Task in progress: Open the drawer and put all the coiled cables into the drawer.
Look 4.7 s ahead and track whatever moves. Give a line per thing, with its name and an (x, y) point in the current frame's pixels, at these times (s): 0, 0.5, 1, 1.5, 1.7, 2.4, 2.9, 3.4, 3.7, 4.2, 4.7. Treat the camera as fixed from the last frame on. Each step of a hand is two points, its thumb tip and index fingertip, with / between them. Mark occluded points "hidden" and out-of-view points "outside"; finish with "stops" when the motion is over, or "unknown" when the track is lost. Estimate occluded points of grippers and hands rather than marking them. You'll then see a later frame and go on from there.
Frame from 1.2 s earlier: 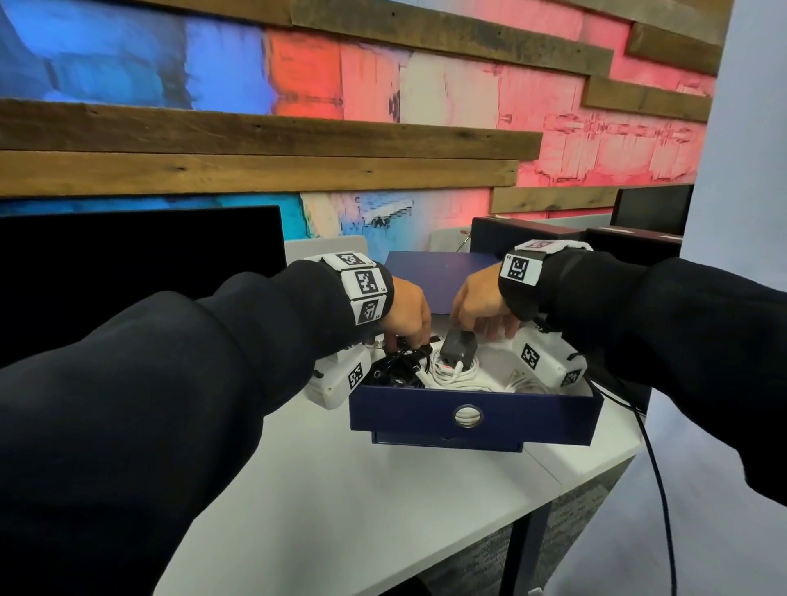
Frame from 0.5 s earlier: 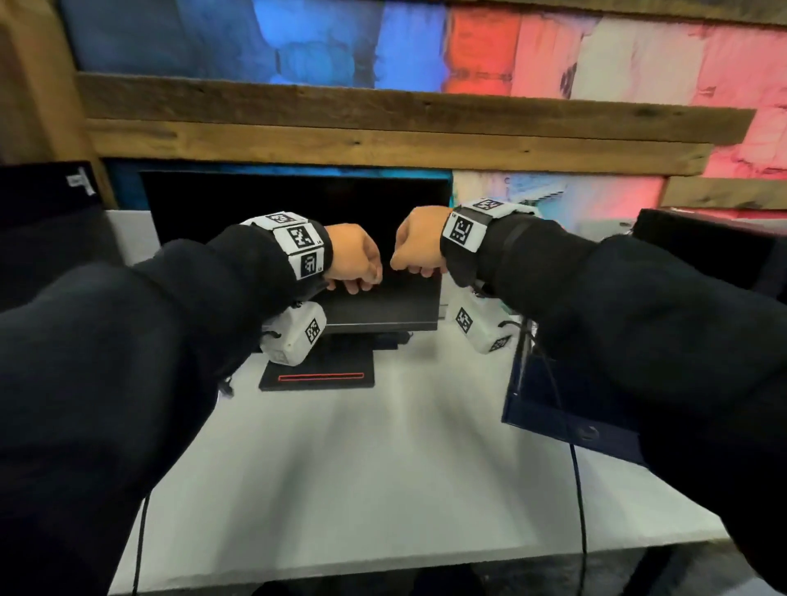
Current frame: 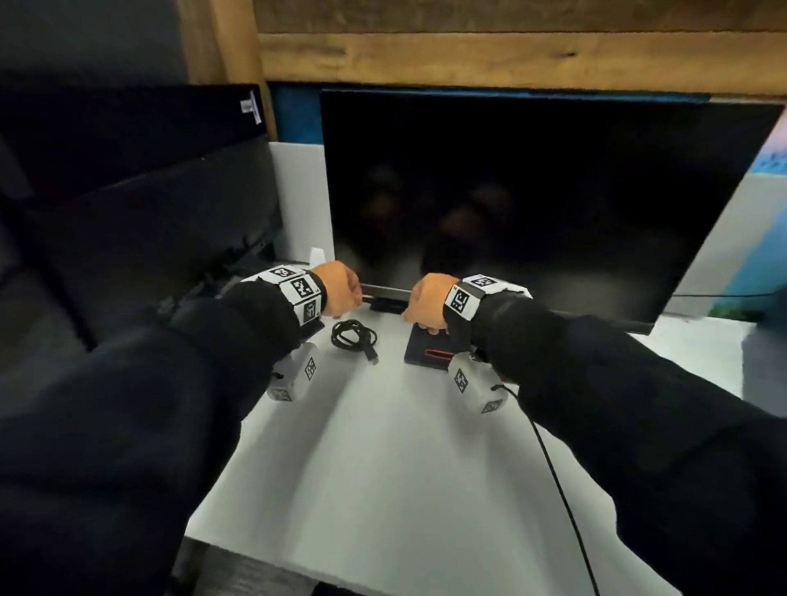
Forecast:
coiled black cable: (354, 337) (352, 330) (400, 291) outside outside hidden hidden hidden hidden hidden hidden
left hand: (357, 299)/(356, 306) (345, 327)/(344, 332) (389, 280)/(392, 291) (681, 178)/(677, 203) outside outside outside outside outside outside outside
right hand: (404, 316)/(420, 327) (359, 335)/(366, 337) (397, 294)/(414, 299) (719, 226)/(733, 211) outside outside outside outside outside outside outside

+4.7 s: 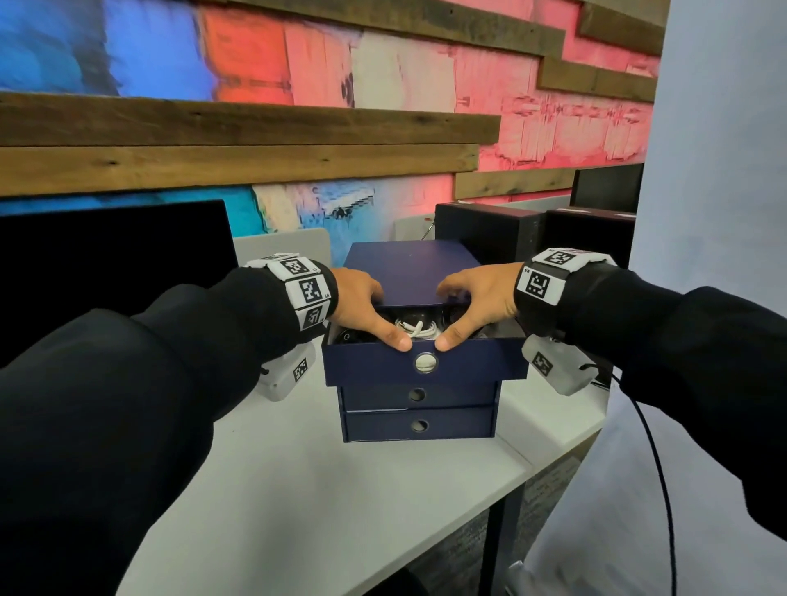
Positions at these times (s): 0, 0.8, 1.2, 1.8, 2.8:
navy blue drawer with round pull: (424, 353) (427, 352) (427, 353) (426, 349) (416, 323)
left hand: (420, 346)/(384, 313) (415, 343)/(381, 311) (413, 341)/(382, 315) (413, 339)/(380, 314) (351, 341)/(359, 298)
right hand: (437, 342)/(438, 297) (463, 333)/(468, 330) (458, 334)/(481, 325) (430, 314)/(439, 292) (431, 328)/(439, 292)

